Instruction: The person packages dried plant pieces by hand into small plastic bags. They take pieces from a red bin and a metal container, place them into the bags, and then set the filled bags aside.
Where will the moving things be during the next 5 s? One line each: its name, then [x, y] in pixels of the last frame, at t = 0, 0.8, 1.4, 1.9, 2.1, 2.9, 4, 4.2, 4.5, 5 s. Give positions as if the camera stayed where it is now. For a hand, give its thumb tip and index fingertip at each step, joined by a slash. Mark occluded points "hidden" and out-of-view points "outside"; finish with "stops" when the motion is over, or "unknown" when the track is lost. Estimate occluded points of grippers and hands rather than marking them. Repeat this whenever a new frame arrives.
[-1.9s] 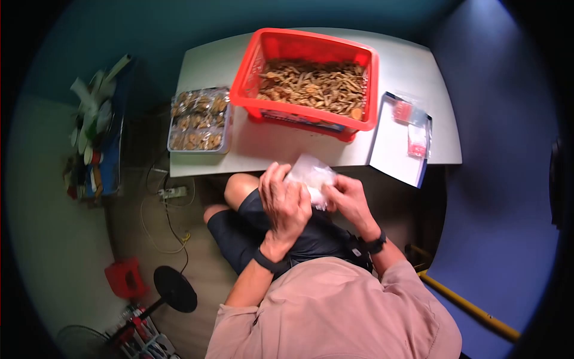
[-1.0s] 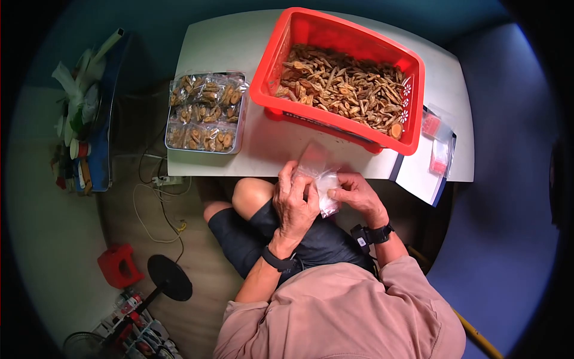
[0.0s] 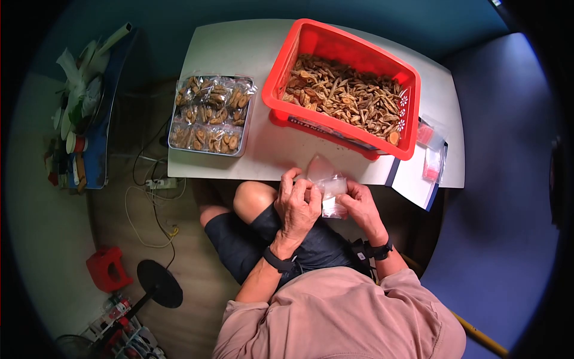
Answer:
pack of empty clear plastic bags: [327, 187] [330, 188] [328, 180] [327, 176] [324, 175] stops
left hand: [314, 187]/[310, 186] [314, 188]/[311, 188] [324, 194]/[322, 193] [328, 195]/[324, 193] [327, 194]/[323, 191] [321, 195]/[311, 175] [310, 188]/[310, 174] [309, 186]/[310, 172] [311, 182]/[308, 169] [311, 176]/[309, 170]
right hand: [338, 197]/[332, 194] [336, 195]/[339, 200] [339, 181]/[343, 191] [338, 173]/[336, 177] [335, 173]/[330, 175] [328, 180]/[325, 177] [329, 179]/[332, 183] [324, 183]/[333, 178] [323, 177]/[337, 157] [317, 180]/[327, 155]

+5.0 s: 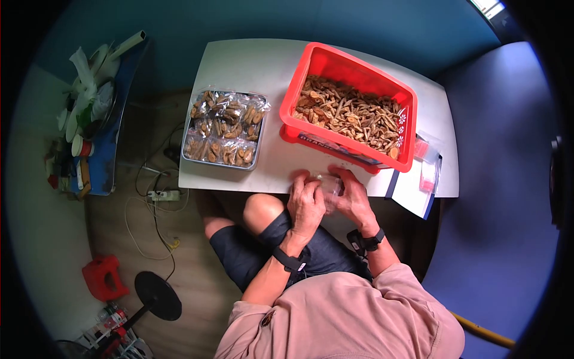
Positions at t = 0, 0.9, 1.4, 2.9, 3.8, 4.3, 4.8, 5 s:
pack of empty clear plastic bags: [329, 189] [330, 196] [330, 196] [405, 206] stops
left hand: [319, 189]/[317, 183] [317, 191]/[318, 184] [316, 191]/[316, 183] [319, 198]/[320, 192] [316, 201]/[318, 194] [282, 251]/[287, 247] [241, 275]/[243, 270] [241, 268]/[244, 264]
right hand: [325, 192]/[334, 169] [343, 201]/[345, 175] [340, 194]/[338, 195] [429, 206]/[424, 208] [416, 222]/[407, 227] [300, 258]/[300, 252] [245, 176]/[240, 146] [244, 141]/[246, 103]

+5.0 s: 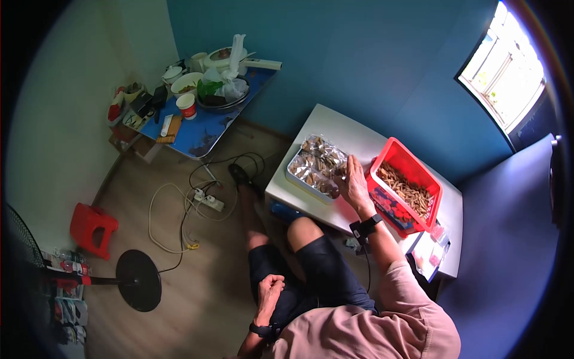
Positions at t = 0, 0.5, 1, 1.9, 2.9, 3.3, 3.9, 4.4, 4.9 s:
small clear zip bag: hidden hidden [346, 170] [320, 251] [336, 267] [338, 257] [384, 214] [410, 185] [404, 169]
left hand: [280, 280]/[283, 278] [271, 269]/[274, 269] [274, 268]/[277, 268] [316, 253]/[315, 256] [335, 265]/[331, 271] [333, 258]/[328, 263] [385, 208]/[390, 207] [407, 184]/[412, 178] [403, 168]/[406, 165]
right hand: [339, 179]/[351, 156] [341, 179]/[347, 160] [349, 175]/[348, 168] [332, 237]/[324, 234] [336, 269]/[333, 272] [343, 257]/[341, 258] [391, 209]/[384, 207] [418, 178]/[416, 180] [417, 159]/[417, 163]

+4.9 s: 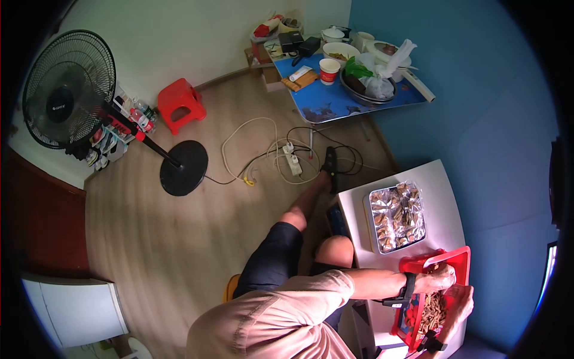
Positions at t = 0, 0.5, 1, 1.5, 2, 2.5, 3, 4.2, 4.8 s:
small clear zip bag: [451, 285] [456, 276] [450, 278] [448, 274] [440, 279] [437, 281] [392, 291] [328, 250] [331, 250]
left hand: [450, 284]/[455, 284] [448, 282]/[452, 278] [444, 281]/[451, 276] [437, 277]/[446, 271] [435, 274]/[441, 267] [435, 284]/[439, 266] [383, 296]/[392, 291] [334, 252]/[347, 248] [341, 247]/[348, 246]
right hand: [467, 287]/[464, 289] [460, 284]/[460, 285] [461, 282]/[460, 283] [456, 285]/[458, 286] [462, 283]/[461, 285] [460, 286]/[458, 290] [398, 286]/[399, 285] [404, 224]/[419, 213] [414, 223]/[419, 216]

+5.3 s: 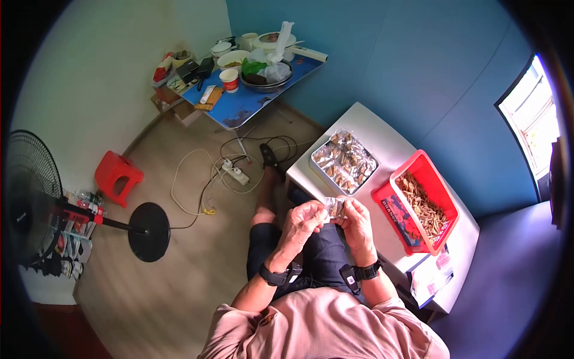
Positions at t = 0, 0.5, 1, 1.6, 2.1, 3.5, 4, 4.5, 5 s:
small clear zip bag: [319, 215] [313, 246] [322, 252] [318, 244] [345, 239] [394, 195] [343, 221] [305, 264] [309, 246]
small clear zip bag: [335, 208] [326, 239] [338, 246] [333, 245] [357, 238] [416, 185] [379, 210] [310, 261] [311, 243]
left hand: [323, 210]/[326, 211] [322, 240]/[322, 244] [336, 247]/[333, 250] [330, 241]/[328, 242] [359, 235]/[360, 231] [404, 188]/[406, 187] [345, 204]/[357, 210] [302, 238]/[326, 247] [316, 250]/[331, 239]
right hand: [348, 201]/[339, 198] [338, 231]/[333, 226] [336, 247]/[335, 251] [338, 246]/[339, 249] [367, 231]/[358, 230] [429, 175]/[430, 177] [391, 194]/[391, 194] [319, 247]/[316, 240] [336, 199]/[337, 185]

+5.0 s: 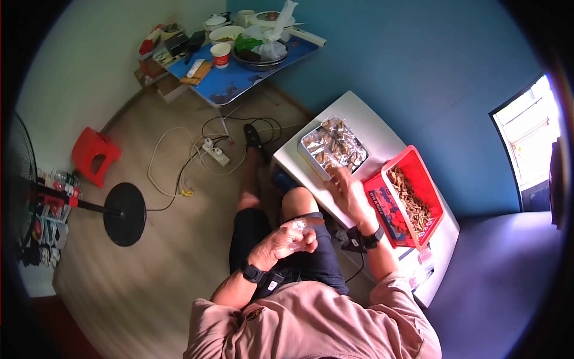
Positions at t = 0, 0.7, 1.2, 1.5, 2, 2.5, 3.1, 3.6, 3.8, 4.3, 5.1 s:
small clear zip bag: [298, 235] [285, 215] [286, 218] [285, 216] [283, 213] [281, 212] hidden hidden hidden hidden hidden
small clear zip bag: [300, 232] [288, 212] [287, 215] [287, 213] [285, 210] [283, 210] hidden hidden hidden hidden hidden
small clear zip bag: hidden hidden hidden hidden [355, 159] [356, 151] [298, 226] [310, 247] [316, 243] [311, 248] [312, 240]
left hand: [305, 240]/[321, 228] [293, 214]/[303, 212] [293, 215]/[302, 214] [292, 214]/[302, 214] [289, 212]/[300, 213] [294, 205]/[301, 205] [301, 216]/[300, 218] [308, 243]/[305, 237] [321, 247]/[310, 249] [312, 248]/[308, 255] [305, 242]/[303, 240]
right hand: [327, 188]/[330, 173] [353, 162]/[360, 145] [359, 159]/[360, 154] [360, 154]/[362, 151] [365, 153]/[367, 152] [362, 145]/[361, 148] [310, 217]/[306, 212] [317, 249]/[318, 249] [317, 245]/[319, 245] [311, 252]/[312, 255] [316, 247]/[314, 247]

